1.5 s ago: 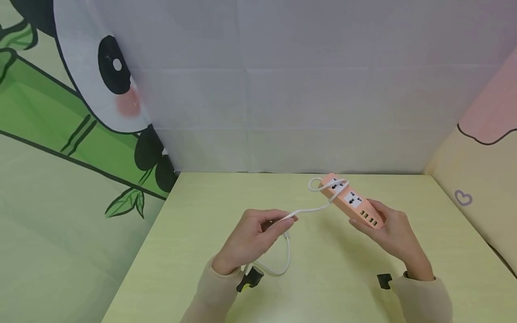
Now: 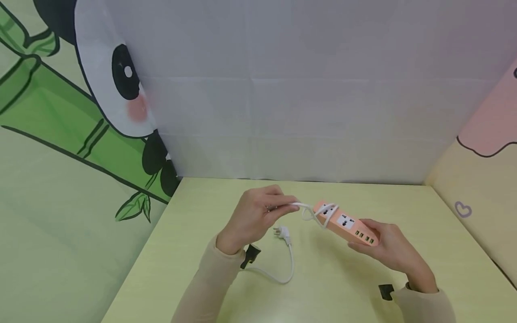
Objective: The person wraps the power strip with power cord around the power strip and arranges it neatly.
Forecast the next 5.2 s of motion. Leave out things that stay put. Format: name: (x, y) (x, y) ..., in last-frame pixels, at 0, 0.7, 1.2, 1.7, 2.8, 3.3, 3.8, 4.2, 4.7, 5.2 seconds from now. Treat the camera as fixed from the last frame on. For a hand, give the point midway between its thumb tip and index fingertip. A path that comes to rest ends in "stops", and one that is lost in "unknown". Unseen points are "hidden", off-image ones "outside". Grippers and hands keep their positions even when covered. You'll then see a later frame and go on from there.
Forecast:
peach power strip with white cord: (345, 223) (331, 253) (326, 263) (330, 263) (341, 258) (345, 255) (352, 241) (355, 221) (355, 203) (354, 199)
left hand: (290, 208) (284, 199) (294, 196) (299, 194) (303, 201) (301, 217) (299, 230) (301, 226) (312, 223) (316, 228)
right hand: (344, 232) (331, 261) (328, 270) (332, 272) (342, 265) (345, 262) (351, 248) (356, 230) (354, 212) (353, 208)

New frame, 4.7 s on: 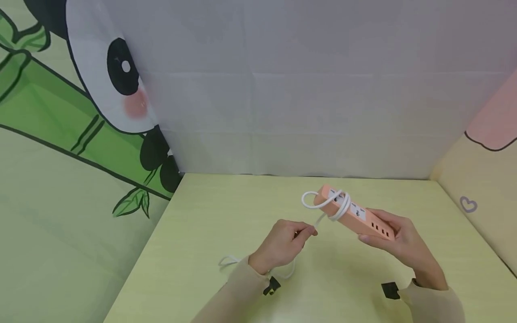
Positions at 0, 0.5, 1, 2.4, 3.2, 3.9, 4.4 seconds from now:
peach power strip with white cord: (354, 214) (354, 210) (352, 217) (351, 232) (356, 216) (359, 217) (362, 224)
left hand: (306, 232) (310, 239) (299, 249) (283, 264) (291, 255) (289, 256) (279, 258)
right hand: (352, 224) (352, 219) (350, 226) (350, 238) (353, 225) (357, 225) (360, 231)

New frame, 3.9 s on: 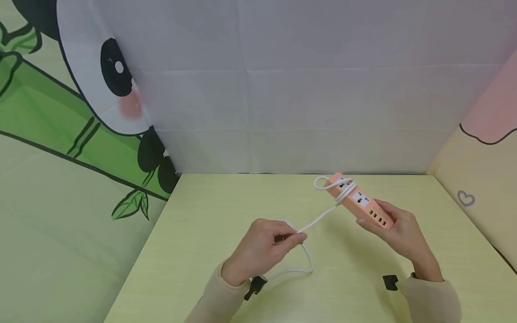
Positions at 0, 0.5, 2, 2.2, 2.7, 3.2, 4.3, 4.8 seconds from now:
peach power strip with white cord: (359, 201) (363, 207) (341, 238) (339, 240) (337, 246) (334, 260) (335, 272) (345, 259)
left hand: (295, 243) (286, 245) (287, 203) (284, 202) (290, 192) (292, 188) (285, 203) (281, 210)
right hand: (357, 210) (360, 215) (342, 241) (340, 245) (337, 253) (335, 267) (335, 278) (346, 264)

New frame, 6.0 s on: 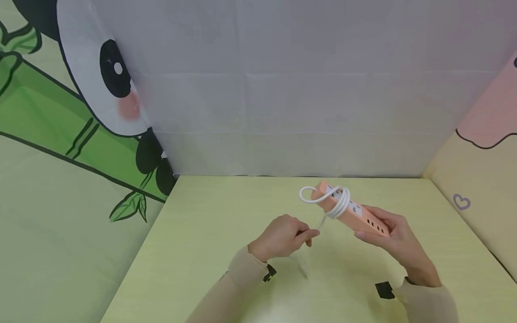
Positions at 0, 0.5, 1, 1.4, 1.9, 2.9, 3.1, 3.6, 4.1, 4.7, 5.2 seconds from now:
peach power strip with white cord: (350, 212) (345, 212) (343, 211) (349, 204) (355, 192) (360, 186) (363, 188) (363, 196) (362, 199) (362, 203) (366, 199)
left hand: (304, 240) (309, 248) (301, 240) (301, 235) (304, 223) (304, 219) (299, 220) (294, 226) (287, 228) (276, 227) (268, 219)
right hand: (349, 220) (344, 221) (342, 218) (345, 212) (351, 203) (357, 198) (359, 200) (359, 207) (360, 211) stops

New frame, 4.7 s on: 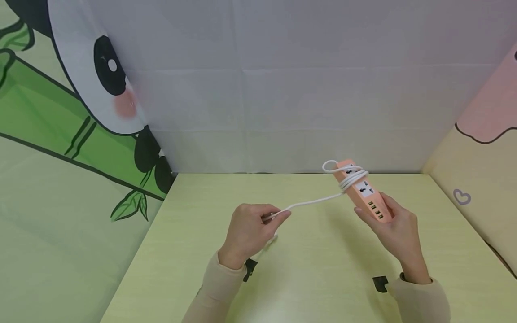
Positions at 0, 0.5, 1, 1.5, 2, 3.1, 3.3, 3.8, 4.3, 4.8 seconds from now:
peach power strip with white cord: (363, 190) (366, 187) (361, 187) (360, 188) (351, 204) (335, 230) (332, 235) (337, 239) (340, 238) (346, 230)
left hand: (280, 218) (272, 210) (272, 199) (289, 191) (299, 186) (286, 179) (287, 177) (293, 170) (295, 171) (296, 184)
right hand: (359, 201) (362, 198) (358, 199) (356, 200) (345, 214) (333, 241) (331, 244) (336, 247) (340, 242) (347, 234)

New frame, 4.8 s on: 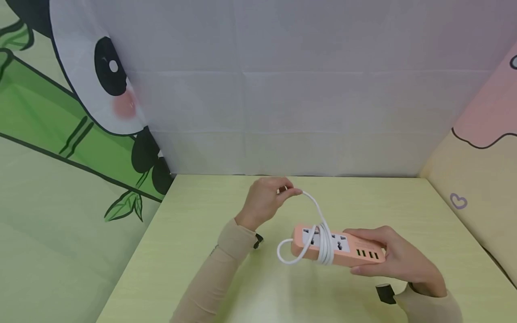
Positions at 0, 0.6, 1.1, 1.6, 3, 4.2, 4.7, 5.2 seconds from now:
peach power strip with white cord: (338, 247) (346, 228) (345, 218) (348, 212) (366, 187) (366, 187) (355, 193) (341, 212)
left hand: (290, 195) (294, 212) (295, 229) (290, 240) (286, 223) (293, 231) (314, 244) (317, 225)
right hand: (339, 252) (346, 236) (344, 227) (345, 222) (361, 199) (361, 198) (350, 204) (335, 221)

